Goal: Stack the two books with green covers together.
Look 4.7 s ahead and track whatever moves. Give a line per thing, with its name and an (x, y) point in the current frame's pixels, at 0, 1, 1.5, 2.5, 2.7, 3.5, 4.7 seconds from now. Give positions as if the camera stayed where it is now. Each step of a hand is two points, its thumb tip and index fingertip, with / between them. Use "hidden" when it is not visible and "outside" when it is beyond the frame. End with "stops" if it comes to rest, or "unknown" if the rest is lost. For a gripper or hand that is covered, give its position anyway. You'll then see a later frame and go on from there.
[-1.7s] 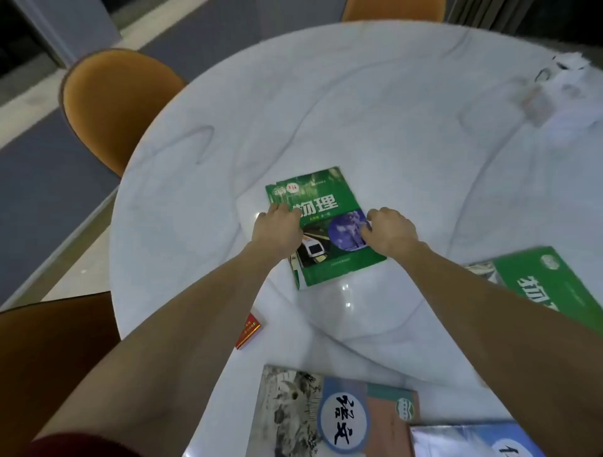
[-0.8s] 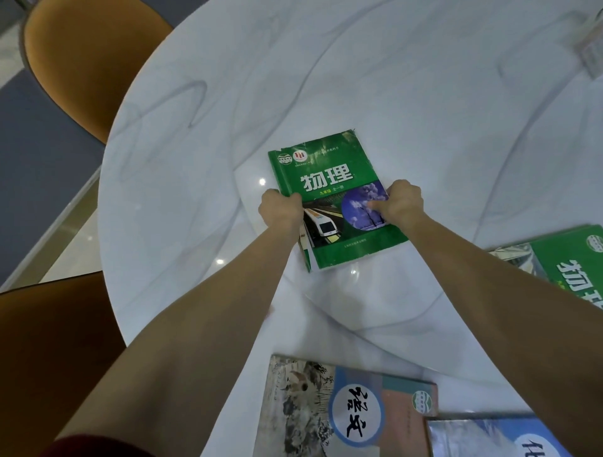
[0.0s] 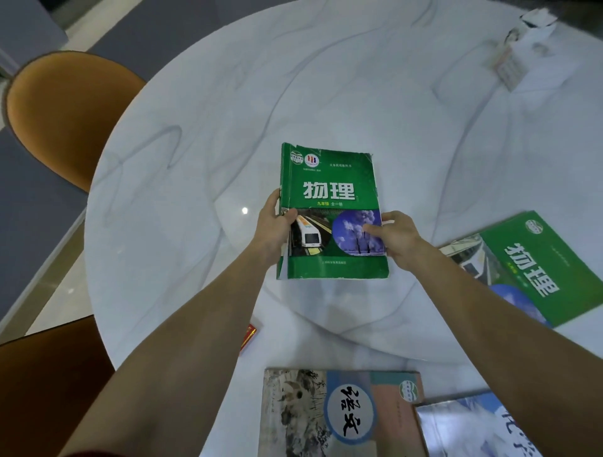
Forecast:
worn green physics textbook: (331, 213) (363, 241) (363, 238) (363, 238) (363, 238) (363, 238) hidden
lighter green physics textbook: (514, 280) (514, 280) (514, 280) (514, 283) (512, 286) (502, 270) (364, 236)
left hand: (296, 213)/(287, 192) (323, 232)/(323, 226) (385, 233)/(381, 228) (492, 253)/(472, 232) (492, 250)/(474, 245) (461, 248)/(456, 233) (323, 230)/(320, 228)
right hand: (364, 230)/(375, 221) (404, 258)/(408, 266) (451, 257)/(450, 256) (552, 313)/(568, 315) (555, 319)/(570, 310) (561, 295)/(570, 280) (414, 238)/(405, 238)

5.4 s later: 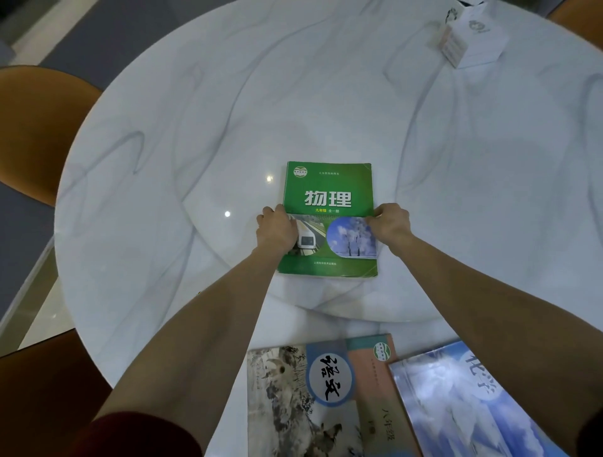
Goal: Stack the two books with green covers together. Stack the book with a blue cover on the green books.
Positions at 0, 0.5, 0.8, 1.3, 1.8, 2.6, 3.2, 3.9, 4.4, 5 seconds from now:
blue chemistry textbook: (464, 410) (464, 410) (464, 410) (464, 410) (474, 399) (492, 356) (385, 258) (332, 216) stops
left hand: (288, 216)/(281, 212) (361, 232)/(357, 223) (415, 272)/(411, 256) (458, 350)/(455, 333) (464, 360)/(457, 345) (449, 323)/(458, 305) (335, 249)/(341, 239) (288, 212)/(290, 204) (285, 219)/(283, 223) (287, 223)/(282, 221)
right hand: (372, 216)/(376, 218) (419, 247)/(424, 241) (478, 297)/(479, 292) (545, 428)/(544, 423) outside (558, 406)/(566, 392) (440, 256)/(439, 244) (374, 208)/(378, 199) (369, 210)/(373, 214) (368, 214)/(378, 215)

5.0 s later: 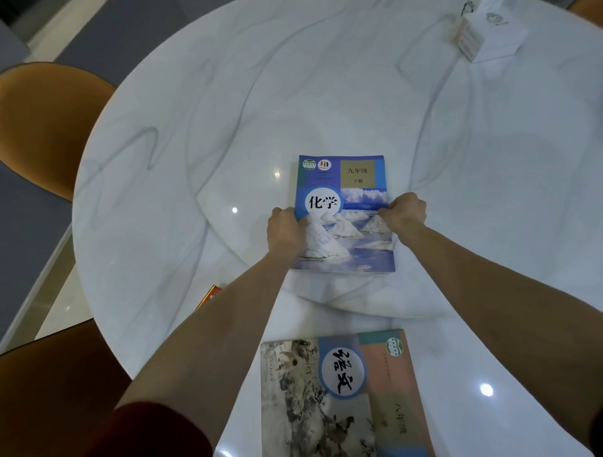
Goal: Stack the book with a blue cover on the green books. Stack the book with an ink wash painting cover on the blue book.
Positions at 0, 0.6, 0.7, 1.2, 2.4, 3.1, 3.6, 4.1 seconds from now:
textbook with ink wash painting cover: (343, 398) (343, 398) (343, 398) (343, 398) (330, 394) (348, 346) (355, 273) (349, 199)
left hand: (300, 218)/(294, 216) (342, 269)/(346, 258) (348, 285)/(352, 274) (336, 347)/(333, 324) (324, 376)/(344, 348) (328, 344)/(346, 310) (312, 263)/(311, 236) (305, 193)/(300, 186)
right hand: (381, 210)/(391, 211) (405, 271)/(403, 272) (407, 290)/(404, 290) (408, 414)/(399, 418) (366, 452)/(362, 453) (392, 403)/(397, 418) (413, 290)/(418, 286) (395, 189)/(399, 188)

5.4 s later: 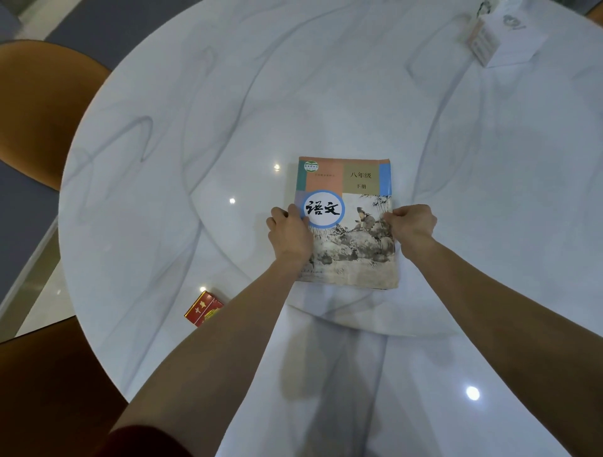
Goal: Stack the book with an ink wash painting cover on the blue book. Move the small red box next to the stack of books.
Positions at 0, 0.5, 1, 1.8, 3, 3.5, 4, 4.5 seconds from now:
small red box: (204, 309) (204, 309) (204, 309) (213, 315) (345, 279) (519, 295) outside outside
left hand: (301, 217)/(294, 215) (292, 227)/(289, 218) (231, 259)/(230, 243) (237, 338)/(200, 298) (361, 312)/(349, 249) (528, 327)/(520, 268) outside outside
right hand: (388, 216)/(391, 227) (389, 214)/(390, 210) (289, 236)/(292, 240) (215, 312)/(229, 302) (361, 282)/(361, 273) (543, 298)/(533, 287) outside outside

